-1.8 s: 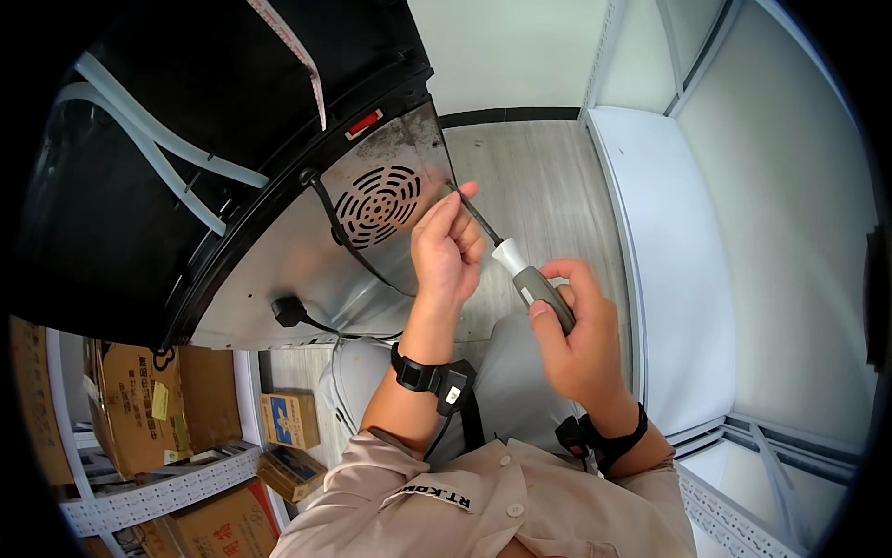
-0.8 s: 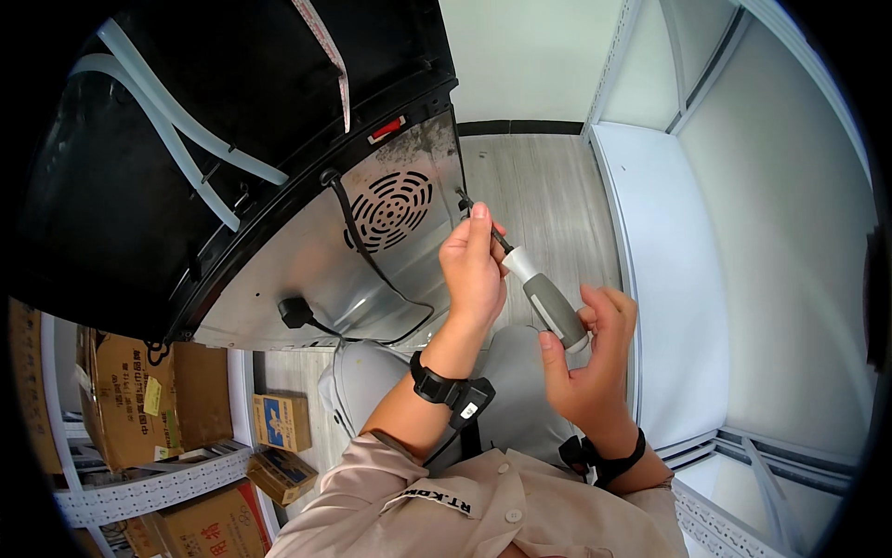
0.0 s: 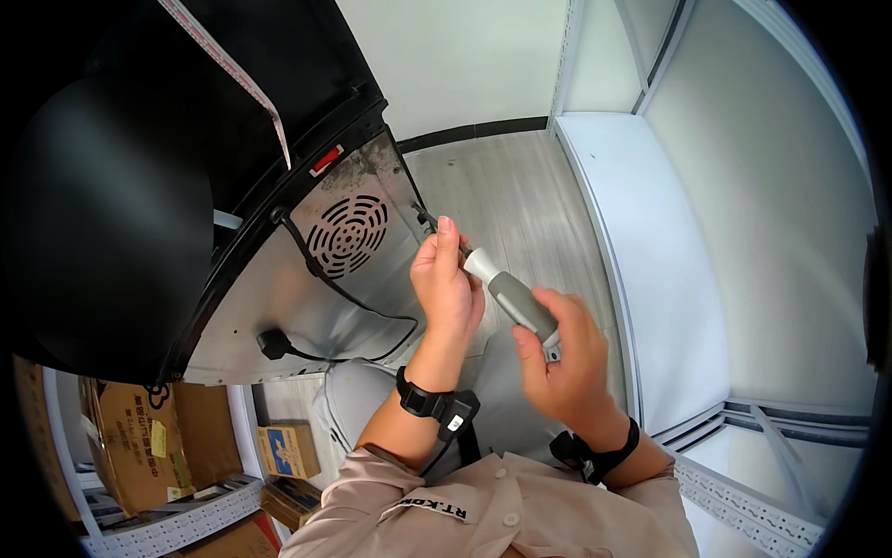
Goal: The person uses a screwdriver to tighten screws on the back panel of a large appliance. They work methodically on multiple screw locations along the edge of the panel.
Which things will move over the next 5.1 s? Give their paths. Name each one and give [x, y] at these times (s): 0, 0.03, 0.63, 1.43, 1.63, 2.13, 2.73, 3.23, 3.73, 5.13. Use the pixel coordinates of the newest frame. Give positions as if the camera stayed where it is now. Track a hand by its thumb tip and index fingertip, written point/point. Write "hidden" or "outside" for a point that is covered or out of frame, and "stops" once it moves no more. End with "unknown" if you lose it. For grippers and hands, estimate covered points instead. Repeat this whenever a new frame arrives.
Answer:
gray and white screwdriver: [484, 266] [484, 266] [491, 265] [489, 269] [491, 268] [506, 282] [583, 305] [604, 348] [625, 348] [581, 354]
left hand: [435, 223]/[462, 236] [434, 221]/[462, 234] [449, 218]/[455, 246] [422, 221]/[450, 216] [418, 213]/[446, 200] [418, 210]/[440, 196] [525, 284]/[548, 262] [516, 331]/[542, 288] [492, 266]/[507, 297] [437, 277]/[495, 300]
right hand: [525, 326]/[538, 287] [526, 322]/[538, 285] [535, 319]/[543, 281] [518, 316]/[533, 284] [530, 299]/[535, 277] [552, 312]/[549, 293] [609, 336]/[596, 313] [622, 361]/[627, 336] [640, 359]/[645, 335] [598, 370]/[605, 342]

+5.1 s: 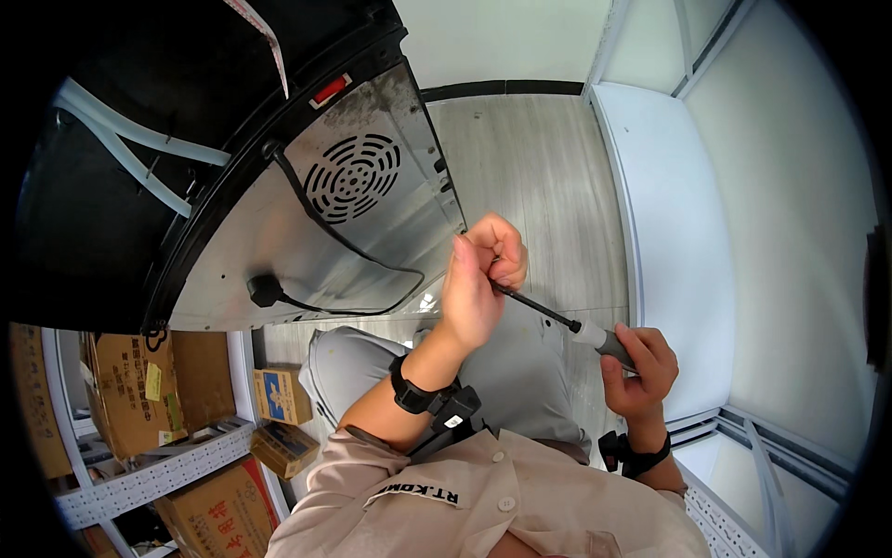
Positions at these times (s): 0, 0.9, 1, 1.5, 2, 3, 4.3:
gray and white screwdriver: [591, 335] [612, 345] [612, 346] [608, 347] [600, 346] [556, 346] [549, 331]
left hand: [445, 232]/[508, 264] [448, 251]/[520, 288] [457, 262]/[521, 294] [459, 274]/[511, 299] [531, 306]/[514, 306] [415, 201]/[455, 244] [532, 249]/[542, 288]
right hand: [606, 354]/[619, 327] [638, 363]/[645, 344] [639, 363]/[646, 344] [642, 368]/[645, 343] [634, 365]/[639, 349] [570, 377]/[590, 356] [535, 324]/[549, 313]

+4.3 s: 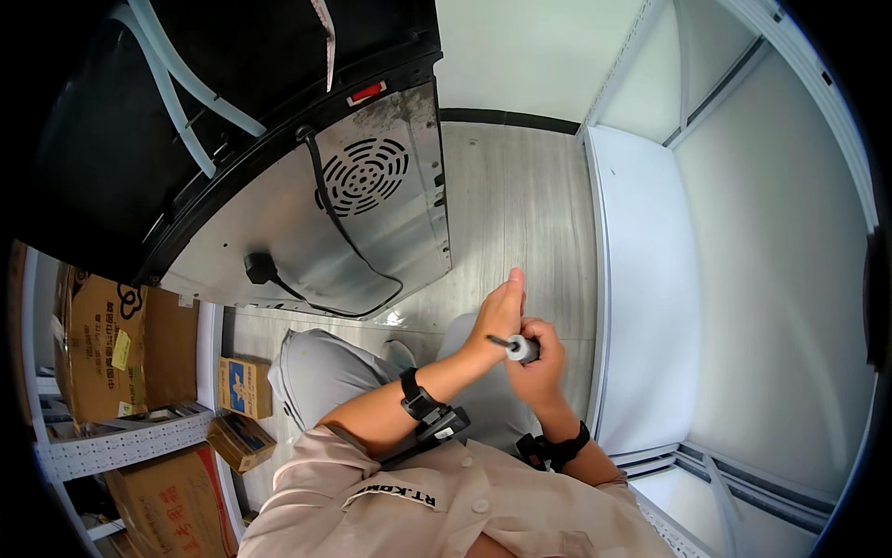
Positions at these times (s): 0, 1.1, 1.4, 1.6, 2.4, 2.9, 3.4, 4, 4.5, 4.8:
gray and white screwdriver: [519, 347] [501, 314] [550, 298] [536, 286] [476, 338] [471, 345] [498, 284] [486, 251] [486, 239] [500, 232]
small silver screw: hidden hidden [490, 300] [484, 300] [410, 265] [413, 263] [443, 160] [432, 133] [432, 129] [430, 125]
left hand: [511, 269]/[516, 307] [468, 296]/[490, 309] [482, 293]/[488, 316] [476, 296]/[481, 317] [400, 262]/[419, 273] [402, 257]/[422, 267] [436, 166]/[464, 170] [427, 145]/[450, 147] [425, 142]/[453, 141] [443, 156]/[482, 156]
right hand: [507, 339]/[521, 330] [468, 309]/[493, 301] [495, 300]/[514, 295] [489, 303]/[507, 295] [476, 362]/[483, 337] [479, 376]/[467, 349] [509, 346]/[520, 322] [495, 321]/[516, 290] [500, 309]/[532, 269] [515, 311]/[560, 267]

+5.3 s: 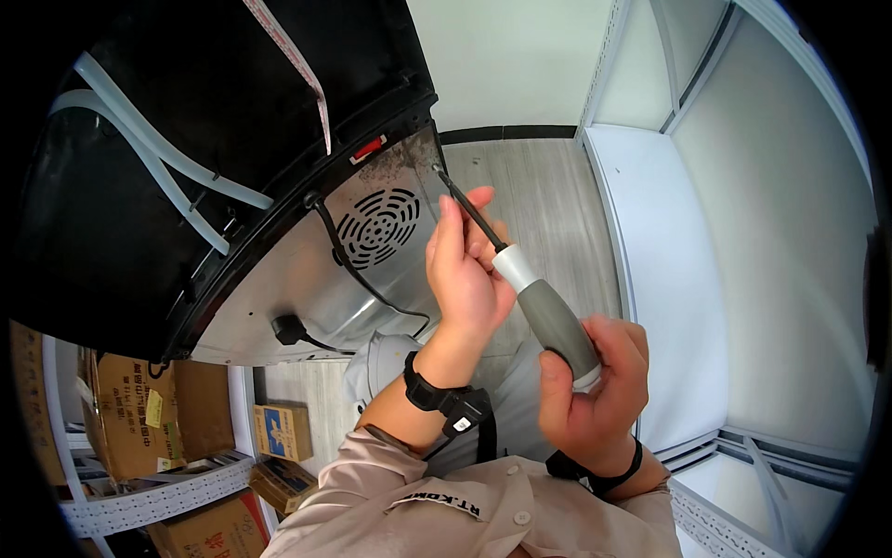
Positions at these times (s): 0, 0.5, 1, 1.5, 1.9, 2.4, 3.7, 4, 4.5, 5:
gray and white screwdriver: [516, 268] [495, 274] [502, 271] [509, 267] [499, 267] [502, 265] [506, 268] [505, 259] [517, 254] [518, 260]
left hand: [441, 196]/[483, 205] [432, 202]/[478, 221] [453, 224]/[493, 245] [459, 219]/[490, 237] [450, 213]/[482, 232] [446, 205]/[487, 212] [470, 239]/[512, 243] [459, 232]/[506, 224] [463, 242]/[512, 237] [477, 240]/[531, 234]
right hand: [541, 358]/[593, 314] [521, 366]/[547, 331] [530, 360]/[573, 311] [538, 354]/[574, 300] [535, 348]/[559, 298] [535, 345]/[559, 296] [517, 358]/[544, 310] [535, 337]/[558, 290] [557, 325]/[591, 279] [539, 331]/[567, 280]

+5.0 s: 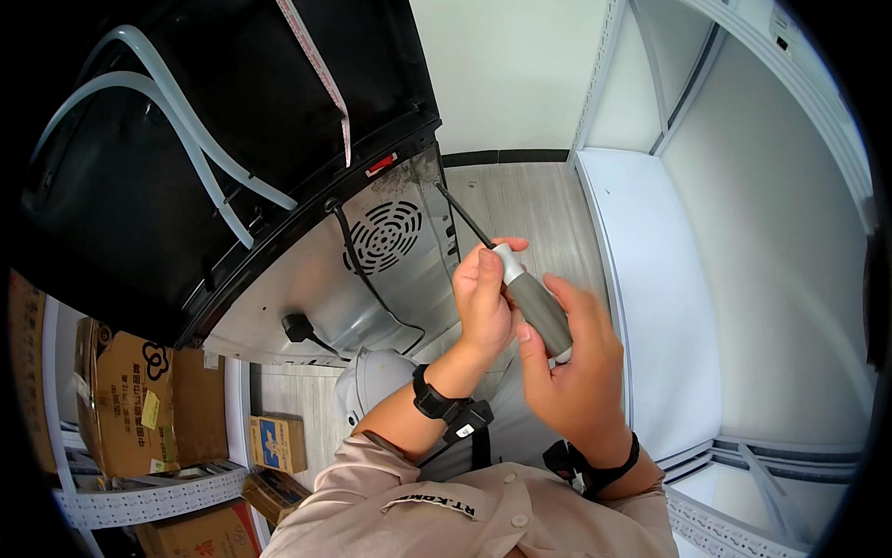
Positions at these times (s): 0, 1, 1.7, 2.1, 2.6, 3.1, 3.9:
gray and white screwdriver: [509, 265] [499, 269] [543, 322] [466, 373] [424, 400] [375, 431] [391, 473]
left hand: [472, 248]/[521, 245] [434, 189]/[447, 187] [461, 240]/[486, 243] [366, 356]/[392, 368] [349, 376]/[368, 382] [350, 366]/[373, 374] [373, 403]/[392, 416]
right hand: [528, 327]/[551, 280] [528, 329]/[538, 293] [576, 375]/[578, 340] [501, 395]/[500, 359] [426, 426]/[425, 400] [391, 406]/[389, 406] [405, 445]/[396, 441]

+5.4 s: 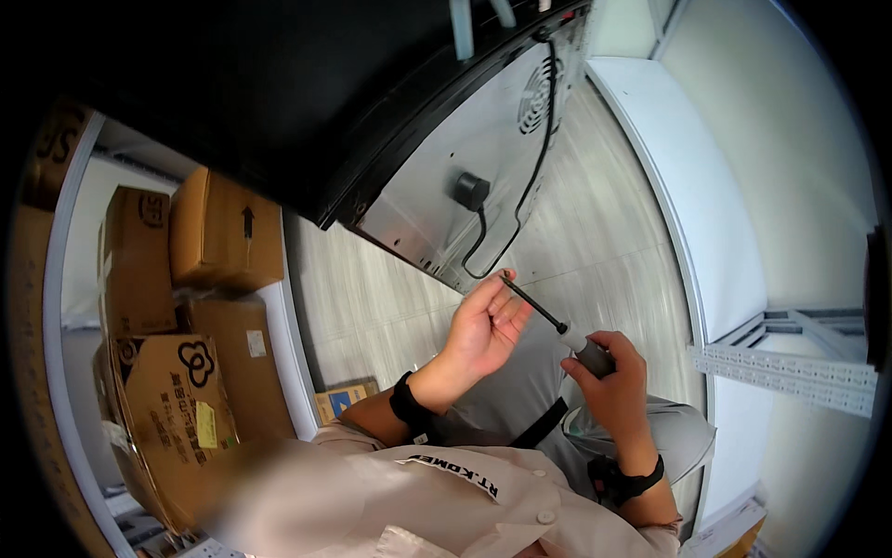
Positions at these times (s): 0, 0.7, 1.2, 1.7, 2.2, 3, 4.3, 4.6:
gray and white screwdriver: [573, 338] [573, 352] [519, 335] [505, 327] [504, 325] [501, 322] [499, 320] [505, 311]
small silver screw: [502, 276] [514, 272] [464, 278] [447, 275] stops
left hand: [498, 277]/[510, 278] [506, 276]/[518, 276] [458, 280]/[467, 280] [447, 280]/[454, 280] [443, 279]/[450, 279] [447, 280]/[462, 278] [465, 287]/[474, 293] [466, 279]/[469, 291]
right hand: [570, 362]/[593, 341] [578, 389]/[597, 358] [541, 368]/[545, 348] [531, 353]/[532, 335] [530, 353]/[529, 334] [533, 338]/[527, 328] [541, 339]/[538, 330] [531, 348]/[546, 322]

